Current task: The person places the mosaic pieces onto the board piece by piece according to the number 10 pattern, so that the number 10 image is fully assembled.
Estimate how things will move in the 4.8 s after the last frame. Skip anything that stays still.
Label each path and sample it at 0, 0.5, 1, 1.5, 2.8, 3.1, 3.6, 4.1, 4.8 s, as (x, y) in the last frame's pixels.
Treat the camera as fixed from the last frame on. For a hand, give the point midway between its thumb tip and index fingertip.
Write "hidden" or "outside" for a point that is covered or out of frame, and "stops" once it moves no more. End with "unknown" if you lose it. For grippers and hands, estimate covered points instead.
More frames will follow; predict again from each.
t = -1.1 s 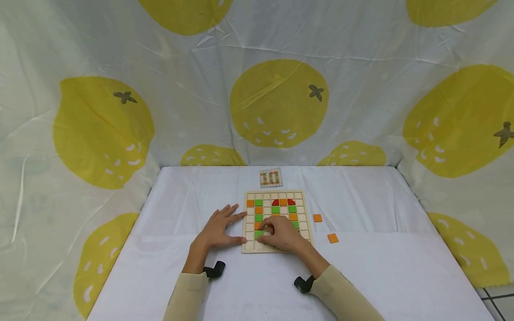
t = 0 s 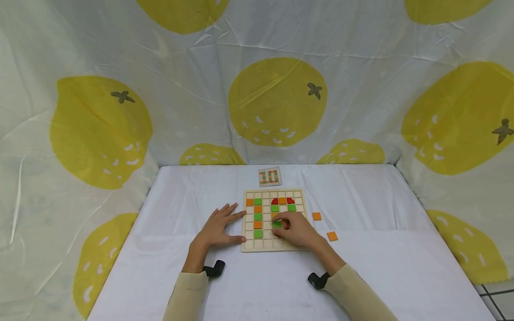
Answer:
orange square mosaic tile: (332, 236) (332, 236) (332, 236) (332, 236) (310, 227) (294, 226) (269, 226) (254, 229) (250, 231)
right hand: (267, 227) (301, 224) (319, 231) (325, 234) (307, 231) (290, 230) (264, 229) (249, 232) (244, 233)

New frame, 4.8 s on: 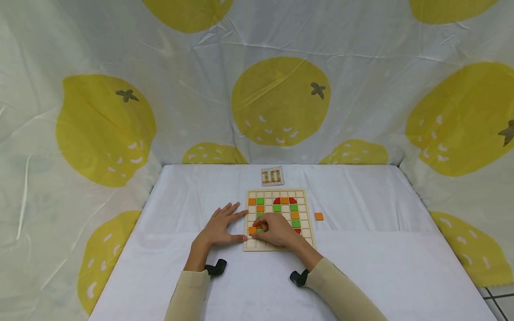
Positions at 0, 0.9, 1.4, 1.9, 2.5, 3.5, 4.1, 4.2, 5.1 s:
right hand: (246, 232) (245, 235) (255, 229) (283, 219) (318, 214) (319, 217) (318, 218) (318, 218) (314, 215)

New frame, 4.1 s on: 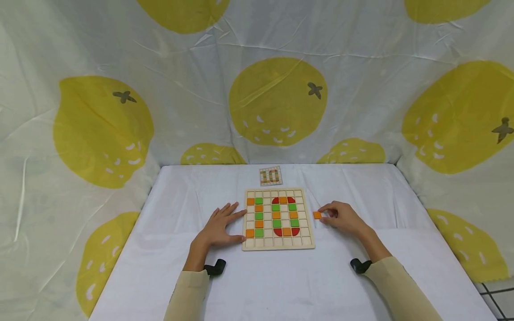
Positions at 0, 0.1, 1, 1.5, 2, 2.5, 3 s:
orange square mosaic tile: (317, 215) (317, 215) (314, 211) (296, 216) (278, 226) (269, 230) (268, 232)
right hand: (316, 217) (316, 217) (312, 214) (294, 218) (275, 228) (266, 233) (265, 234)

